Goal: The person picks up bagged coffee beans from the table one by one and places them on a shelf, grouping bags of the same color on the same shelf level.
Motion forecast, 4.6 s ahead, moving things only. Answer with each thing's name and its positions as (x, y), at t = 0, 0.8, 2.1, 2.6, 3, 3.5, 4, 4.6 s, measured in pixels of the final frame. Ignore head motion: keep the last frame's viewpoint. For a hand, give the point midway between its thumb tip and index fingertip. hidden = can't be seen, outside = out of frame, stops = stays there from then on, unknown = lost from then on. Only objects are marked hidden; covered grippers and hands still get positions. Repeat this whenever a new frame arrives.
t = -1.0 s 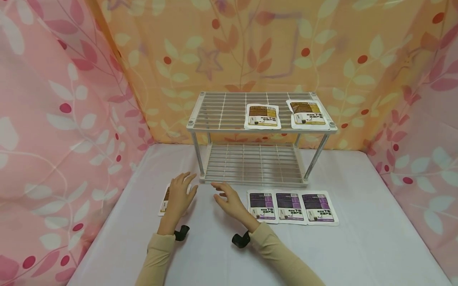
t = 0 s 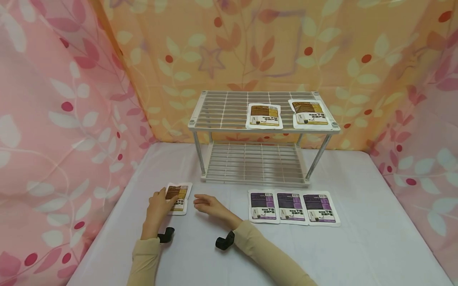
yellow-brown coffee bag: (176, 199) (177, 199) (183, 186) (187, 181) (191, 176) (196, 170) (199, 165) (201, 158)
left hand: (169, 194) (169, 198) (172, 192) (177, 186) (181, 182) (186, 178) (188, 174) (191, 168)
right hand: (195, 203) (187, 206) (192, 199) (198, 193) (202, 188) (207, 182) (210, 177) (213, 171)

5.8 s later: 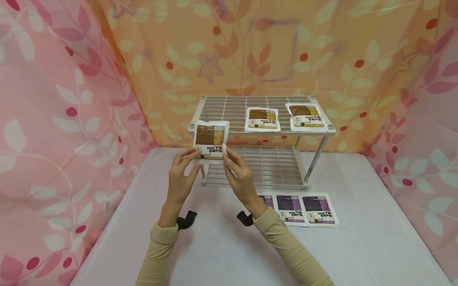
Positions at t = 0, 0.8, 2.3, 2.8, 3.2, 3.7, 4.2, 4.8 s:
yellow-brown coffee bag: (210, 141) (212, 131) (213, 120) stops
left hand: (200, 158) (198, 146) (201, 129) (201, 127) (203, 130) (207, 135) (215, 144) (226, 155)
right hand: (222, 160) (221, 146) (219, 130) (219, 128) (217, 131) (217, 139) (222, 147) (232, 157)

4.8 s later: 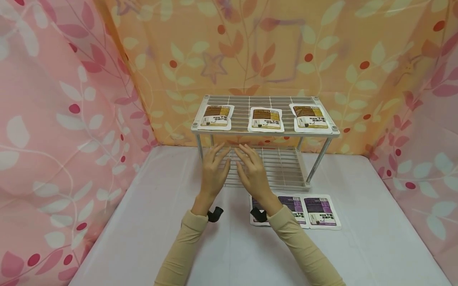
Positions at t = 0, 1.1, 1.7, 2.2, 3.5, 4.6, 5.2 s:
purple coffee bag: (262, 211) (262, 211) (262, 211) (262, 211) (264, 208) (255, 193) (249, 187)
left hand: (229, 155) (244, 174) (248, 185) (250, 195) (255, 204) (250, 197) (244, 196)
right hand: (235, 157) (260, 170) (268, 179) (273, 190) (272, 201) (263, 195) (254, 193)

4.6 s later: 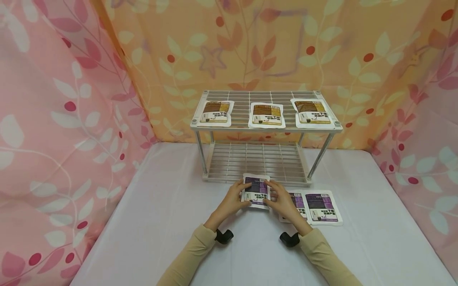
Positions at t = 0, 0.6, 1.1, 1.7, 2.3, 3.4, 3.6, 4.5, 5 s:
purple coffee bag: (256, 191) (250, 185) (244, 182) (238, 176) (233, 174) (225, 168) stops
left hand: (251, 194) (245, 193) (238, 190) (232, 185) (227, 182) (218, 175) (218, 174) (221, 173) (224, 173)
right hand: (264, 192) (255, 190) (250, 188) (245, 184) (239, 183) (230, 178) (229, 177) (229, 175) (236, 174)

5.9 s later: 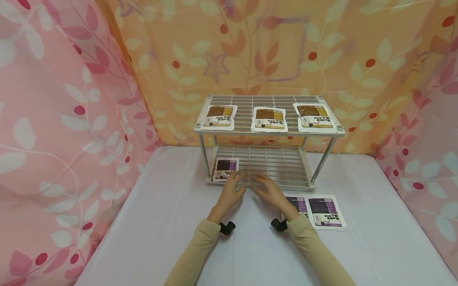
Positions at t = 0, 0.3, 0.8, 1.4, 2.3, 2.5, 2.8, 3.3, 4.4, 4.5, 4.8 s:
purple coffee bag: (297, 210) (297, 210) (297, 210) (297, 210) (296, 211) (295, 211) (295, 210) (287, 204) (272, 196) (272, 196) (268, 193)
left hand: (245, 181) (254, 186) (265, 194) (275, 203) (284, 207) (284, 207) (285, 207) (278, 203) (266, 201) (265, 201) (261, 200)
right hand: (253, 184) (261, 188) (278, 189) (295, 193) (303, 201) (301, 202) (300, 202) (293, 197) (278, 196) (278, 196) (273, 198)

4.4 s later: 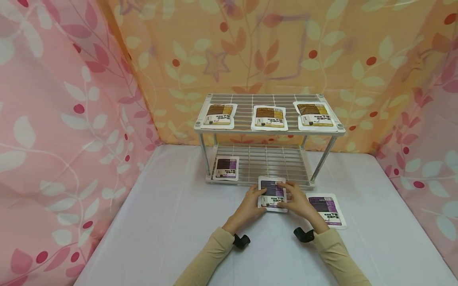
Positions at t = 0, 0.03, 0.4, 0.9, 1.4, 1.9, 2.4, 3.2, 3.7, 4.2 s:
purple coffee bag: (272, 195) (272, 195) (268, 192) (264, 187) (262, 181) (260, 173) stops
left hand: (266, 200) (265, 200) (261, 199) (257, 194) (253, 187) (252, 180) (251, 177) (252, 177) (259, 180) (269, 185)
right hand: (278, 194) (278, 195) (273, 197) (271, 195) (267, 190) (266, 182) (265, 179) (265, 179) (268, 182) (280, 186)

